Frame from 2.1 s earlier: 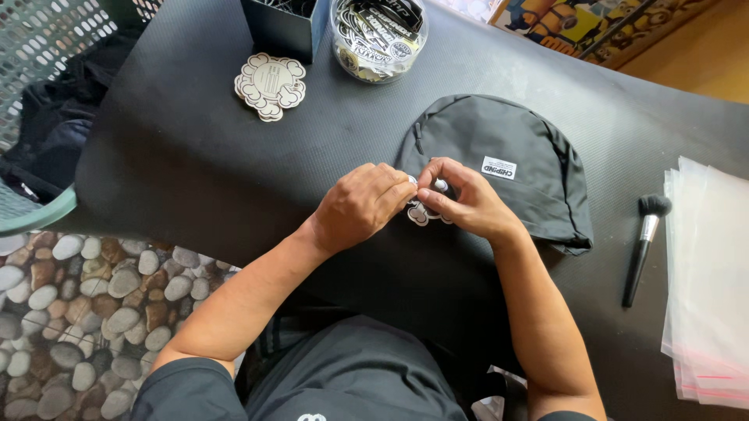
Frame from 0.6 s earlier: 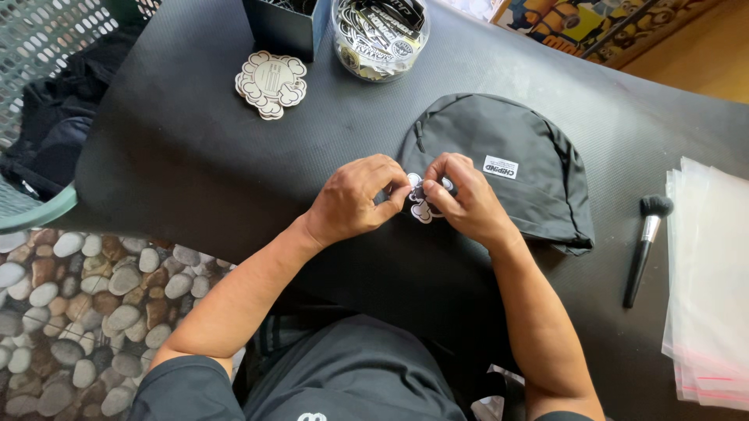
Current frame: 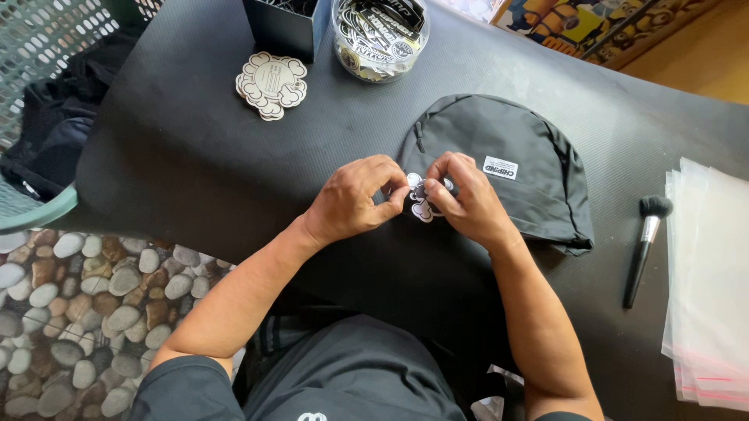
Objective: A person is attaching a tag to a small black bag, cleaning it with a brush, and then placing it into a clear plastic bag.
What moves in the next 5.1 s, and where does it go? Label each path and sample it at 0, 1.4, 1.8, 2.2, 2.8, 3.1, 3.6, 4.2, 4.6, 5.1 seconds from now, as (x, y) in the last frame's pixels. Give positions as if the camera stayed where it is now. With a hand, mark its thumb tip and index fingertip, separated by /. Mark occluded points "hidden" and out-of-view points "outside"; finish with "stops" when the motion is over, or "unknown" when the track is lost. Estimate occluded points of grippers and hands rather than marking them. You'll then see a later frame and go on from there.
right hand: (427, 182)/(432, 182) (412, 198)/(423, 187) (418, 195)/(425, 190) stops

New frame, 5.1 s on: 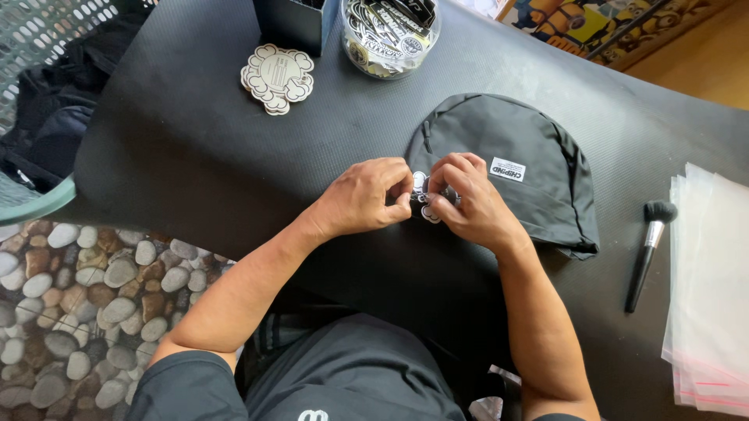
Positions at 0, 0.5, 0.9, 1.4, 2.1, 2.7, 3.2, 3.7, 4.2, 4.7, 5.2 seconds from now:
brown and white crossbones tag: (428, 194) (428, 195) (430, 194) (432, 192) (438, 192) (444, 164) stops
black makeup brush: (650, 248) (650, 248) (650, 248) (650, 248) (650, 248) (650, 248) (650, 248) (639, 258) (620, 165) (610, 171) (598, 186)
left hand: (412, 199)/(401, 197) (411, 198)/(399, 198) (413, 194)/(402, 193) (414, 191)/(406, 189) (407, 176)/(413, 170) (411, 178)/(417, 164) (422, 127)/(417, 116) (468, 110)/(449, 97) (470, 86)/(456, 90) (471, 86)/(458, 91) (469, 94)/(457, 92)
right hand: (428, 197)/(434, 195) (427, 199)/(435, 196) (430, 194)/(435, 195) (431, 187)/(436, 186) (427, 224)/(439, 164) (468, 168)/(475, 140) (550, 150)/(569, 131) (624, 261)/(643, 265) (604, 210)/(628, 181) (607, 194)/(612, 185) (607, 213)/(606, 207)

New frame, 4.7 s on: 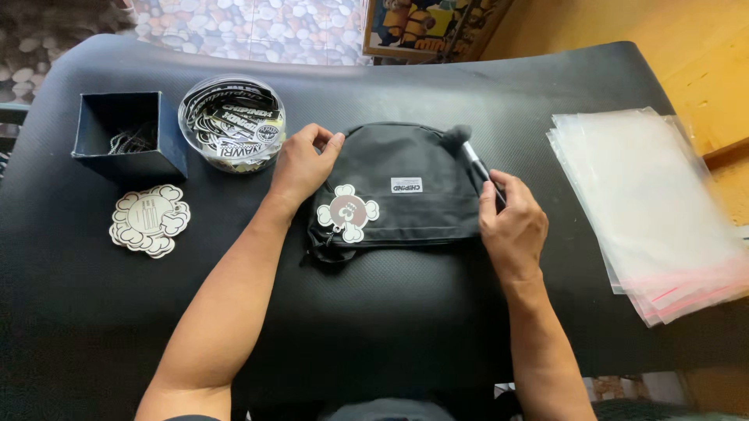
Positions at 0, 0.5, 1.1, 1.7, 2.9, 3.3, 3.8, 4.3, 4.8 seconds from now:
black makeup brush: (479, 166) (475, 184) (422, 176) (436, 152) (525, 209) (521, 242) (504, 181) (419, 154) (514, 191)
left hand: (341, 137)/(334, 144) (343, 144)/(333, 146) (336, 133)/(333, 147) (328, 115)/(336, 141) (341, 147)/(335, 146) (341, 148)/(335, 152) (342, 149)/(335, 149) (333, 121)/(340, 147) (344, 146)/(335, 152)
right hand: (490, 183)/(491, 172) (497, 200)/(495, 194) (444, 191)/(439, 175) (447, 168)/(444, 157) (543, 228)/(538, 218) (540, 259)/(543, 245) (512, 178)/(515, 178) (433, 162)/(428, 152) (535, 208)/(535, 200)

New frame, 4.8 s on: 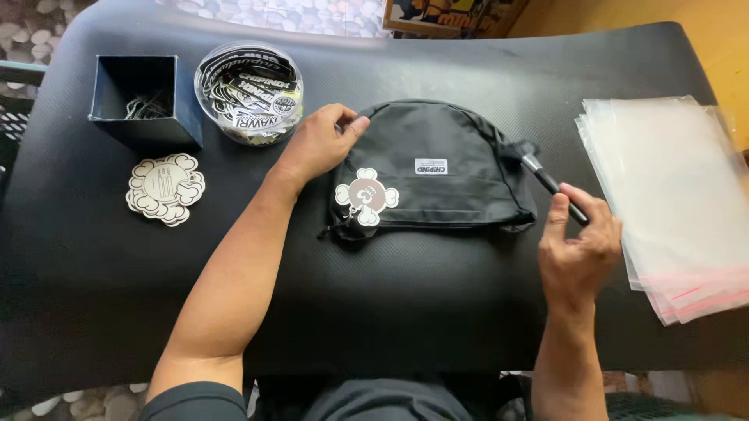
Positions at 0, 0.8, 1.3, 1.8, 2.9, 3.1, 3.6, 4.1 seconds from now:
small black zippered bag: (429, 168) (429, 168) (429, 168) (441, 165) (479, 173) (438, 183) (444, 187) (444, 187)
black makeup brush: (543, 178) (559, 169) (563, 165) (563, 165) (563, 165) (563, 165) (573, 155) (484, 187)
left hand: (365, 122)/(355, 128) (367, 139)/(354, 114) (308, 209)/(346, 179) (360, 259)/(368, 199) (377, 102)/(351, 85) (374, 118)/(347, 117) (405, 174)/(391, 148) (393, 160)/(387, 147)
right hand: (563, 196)/(564, 188) (552, 205)/(552, 195) (531, 219)/(536, 183) (533, 221)/(524, 192) (628, 94)/(633, 92) (555, 141)/(571, 134) (581, 180)/(585, 180) (482, 200)/(485, 188)

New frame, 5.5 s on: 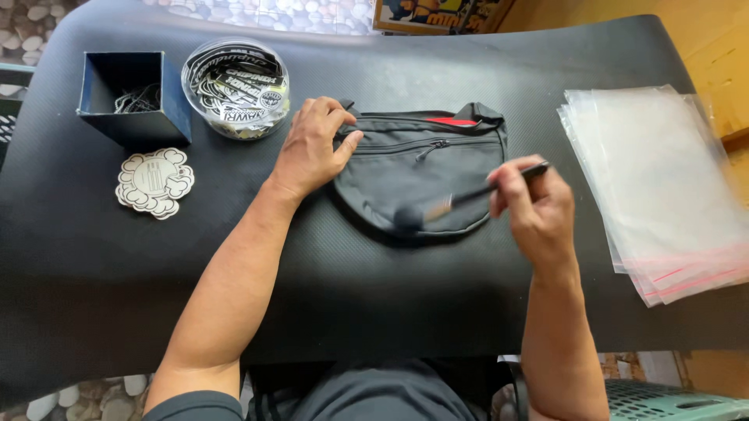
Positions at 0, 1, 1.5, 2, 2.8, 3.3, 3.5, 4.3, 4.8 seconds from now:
small black zippered bag: (419, 171) (419, 171) (419, 171) (419, 171) (419, 171) (420, 170) (424, 170) (452, 121) (453, 120)
black makeup brush: (466, 198) (443, 174) (463, 137) (421, 190) (561, 157) (574, 159) stops
left hand: (360, 136)/(352, 126) (361, 131)/(351, 125) (355, 118)/(350, 118) (353, 117)/(350, 117) (360, 138)/(346, 110) (352, 143)/(321, 114) (343, 129)/(326, 102) (331, 92)/(325, 70) (332, 90)/(326, 79)
right hand: (503, 165)/(492, 178) (469, 173)/(465, 170) (484, 135)/(485, 136) (448, 183)/(438, 182) (545, 190)/(554, 185) (490, 147)/(508, 143) (498, 145)/(512, 138) (545, 136)/(569, 121) (557, 136)/(575, 129)

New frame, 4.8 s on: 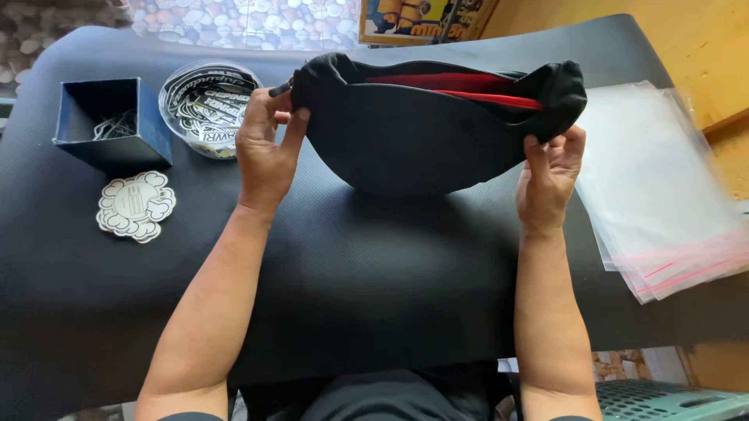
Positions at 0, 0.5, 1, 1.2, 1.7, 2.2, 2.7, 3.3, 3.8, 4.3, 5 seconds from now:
small black zippered bag: (424, 130) (419, 130) (406, 143) (348, 210) (382, 219) (404, 230) stops
brown and white crossbones tag: hidden hidden hidden hidden (332, 100) (356, 111) (359, 155) (353, 176) (353, 176) (337, 185) (349, 177)
black makeup brush: (547, 161) (547, 161) (547, 161) (547, 161) (547, 161) (547, 161) (547, 161) (547, 161) (459, 155) (441, 198) (446, 166)
left hand: (305, 107)/(298, 97) (301, 107)/(294, 93) (303, 109)/(300, 87) (265, 101)/(322, 94) (322, 118)/(332, 125) (345, 154)/(354, 122) (340, 132)/(348, 134) (352, 142)/(329, 131) (339, 140)/(333, 140) (344, 146)/(331, 140) (337, 163)/(332, 144)
right hand: (535, 139)/(553, 131) (492, 159)/(504, 142) (449, 218)/(466, 234) (419, 279)/(365, 267) (418, 294)/(381, 282) (445, 306)/(406, 289) (444, 309)/(405, 289) (535, 199)/(574, 182) (493, 180)/(496, 155) (470, 204)/(466, 193) (483, 180)/(479, 166)

